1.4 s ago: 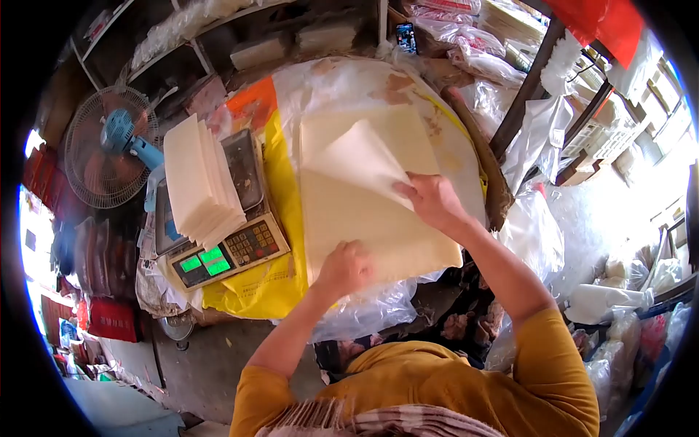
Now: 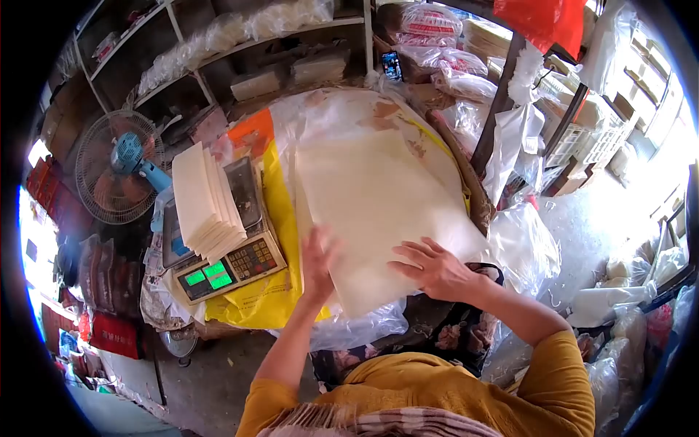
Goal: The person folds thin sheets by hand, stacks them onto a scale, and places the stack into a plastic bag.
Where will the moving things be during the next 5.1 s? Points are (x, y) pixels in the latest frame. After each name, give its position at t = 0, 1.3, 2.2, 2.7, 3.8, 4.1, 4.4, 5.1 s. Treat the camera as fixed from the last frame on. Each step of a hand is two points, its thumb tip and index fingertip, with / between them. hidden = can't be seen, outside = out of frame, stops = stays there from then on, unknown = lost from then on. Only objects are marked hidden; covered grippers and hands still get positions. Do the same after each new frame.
thin cream sheet: (382, 219) (361, 214) (360, 233) (364, 242) (366, 226) (379, 240) (262, 183) (197, 194)
left hand: (343, 258)/(334, 236) (349, 271)/(342, 246) (329, 276)/(322, 258) (355, 273)/(341, 243) (348, 237)/(334, 218) (369, 265)/(357, 251) (253, 231)/(224, 199) (169, 190)/(151, 181)
right hand: (417, 280)/(395, 264) (394, 241)/(394, 221) (410, 253)/(407, 248) (393, 260)/(387, 221) (394, 218)/(398, 195) (387, 242)/(388, 229) (356, 231)/(356, 212) (387, 250)/(382, 242)

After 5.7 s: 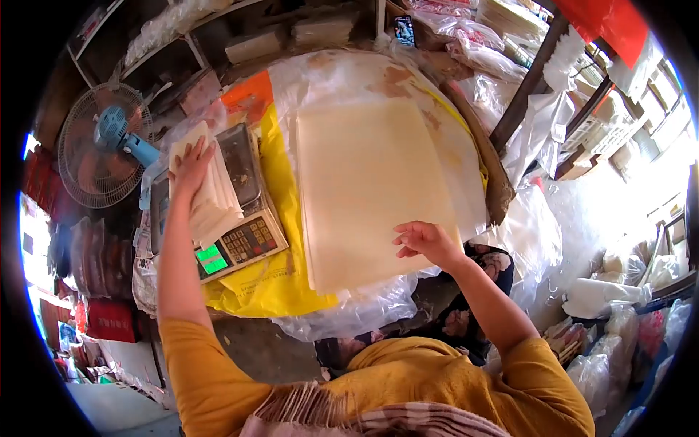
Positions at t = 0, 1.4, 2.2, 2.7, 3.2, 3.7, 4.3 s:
thin cream sheet: (374, 191) (370, 192) (377, 177) (372, 163) (392, 146) (385, 196) (377, 185)
left hand: (212, 147)/(200, 138) (345, 284)/(347, 273) (364, 281)/(359, 260) (371, 229)/(354, 196) (364, 222)/(349, 192) (325, 258)/(330, 247) (371, 242)/(355, 209)
right hand: (404, 238)/(397, 232) (358, 272)/(361, 256) (375, 265)/(368, 251) (400, 182)/(403, 179) (430, 217)/(409, 210) (480, 228)/(466, 213) (433, 187)/(442, 162)

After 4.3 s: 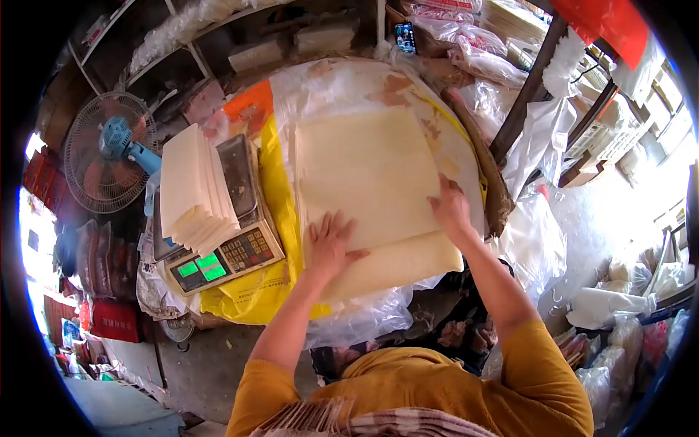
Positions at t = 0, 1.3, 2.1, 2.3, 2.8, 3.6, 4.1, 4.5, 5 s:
thin cream sheet: (374, 197) (372, 223) (369, 207) (376, 204) (369, 207) (183, 173) (176, 175) stops
left hand: (366, 254)/(350, 221) (338, 254)/(332, 232) (334, 218)/(319, 197) (360, 214)/(342, 190) (348, 206)/(326, 186) (169, 205)/(167, 183) (292, 272)/(271, 250) (305, 284)/(290, 263) (324, 286)/(309, 264)
right hand: (430, 199)/(439, 173) (421, 239)/(422, 231) (419, 208)/(428, 208) (411, 197)/(423, 184) (396, 210)/(401, 188) (385, 248)/(382, 227) (360, 276)/(354, 267) (353, 297)/(349, 293) (359, 253)/(358, 256)

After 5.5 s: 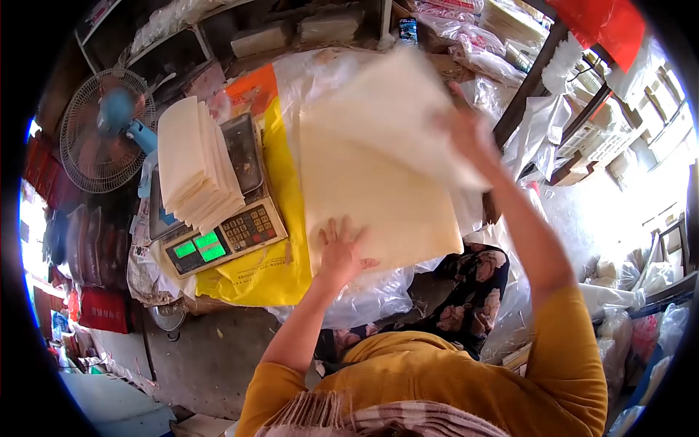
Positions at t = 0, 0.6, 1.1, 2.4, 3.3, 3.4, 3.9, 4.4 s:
thin cream sheet: (399, 118) (379, 180) (378, 190) (384, 168) (372, 194) (372, 195) (380, 197) (376, 203)
left hand: (374, 263)/(365, 228) (322, 236)/(325, 221) (320, 231)/(316, 223) (329, 215)/(319, 186) (358, 239)/(349, 210) (352, 235)/(345, 209) (356, 204)/(344, 181) (364, 218)/(349, 197)
right hand: (445, 128)/(432, 120) (416, 259)/(398, 248) (448, 207)/(448, 206) (372, 213)/(358, 187) (402, 220)/(406, 179) (409, 234)/(404, 194) (419, 189)/(429, 183) (421, 195)/(433, 183)

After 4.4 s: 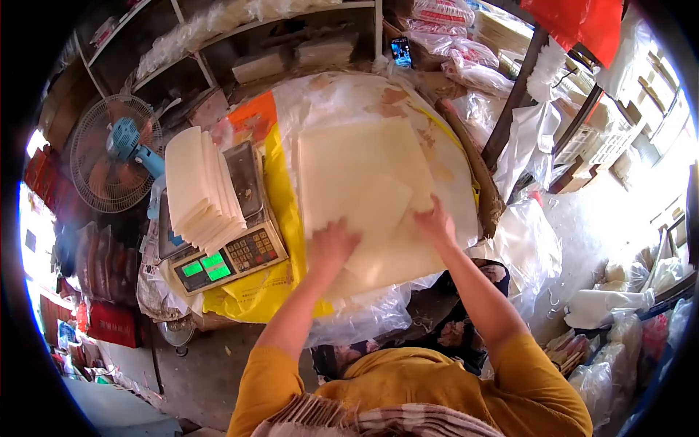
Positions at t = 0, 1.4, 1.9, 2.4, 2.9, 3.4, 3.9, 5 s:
thin cream sheet: (371, 224) (193, 170) (187, 170) stops
thin cream sheet: hidden (361, 212) (364, 201) (421, 69) (376, 208) (368, 207) (369, 209) (360, 229)
left hand: (360, 238)/(346, 219) (192, 195)/(188, 170) (359, 283)/(358, 262) (373, 286)/(368, 259) (331, 273)/(333, 254) (313, 226)/(303, 212) (356, 251)/(345, 224) (338, 252)/(320, 225)
right hand: (413, 215)/(426, 202) (355, 292)/(352, 292) (364, 276)/(361, 252) (466, 57)/(462, 50) (415, 284)/(395, 272) (427, 212)/(431, 209) (407, 220)/(408, 197) (408, 240)/(416, 232)

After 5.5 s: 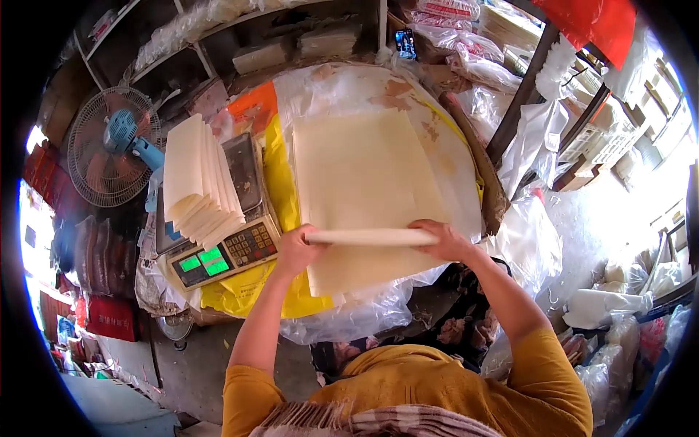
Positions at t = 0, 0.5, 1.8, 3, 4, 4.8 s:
thin cream sheet: (369, 235) (372, 216) (192, 163) (184, 158) stops
thin cream sheet: hidden hidden (362, 205) (383, 87) (378, 196) (374, 190)
left hand: (329, 249)/(320, 229) (357, 224)/(341, 198) (203, 200)/(190, 173) (367, 269)/(354, 238) (316, 233)/(312, 225) (365, 227)/(354, 207)
right hand: (412, 244)/(417, 216) (393, 217)/(395, 194) (349, 283)/(348, 279) (451, 74)/(448, 75) (449, 223)/(446, 215) (434, 199)/(438, 196)

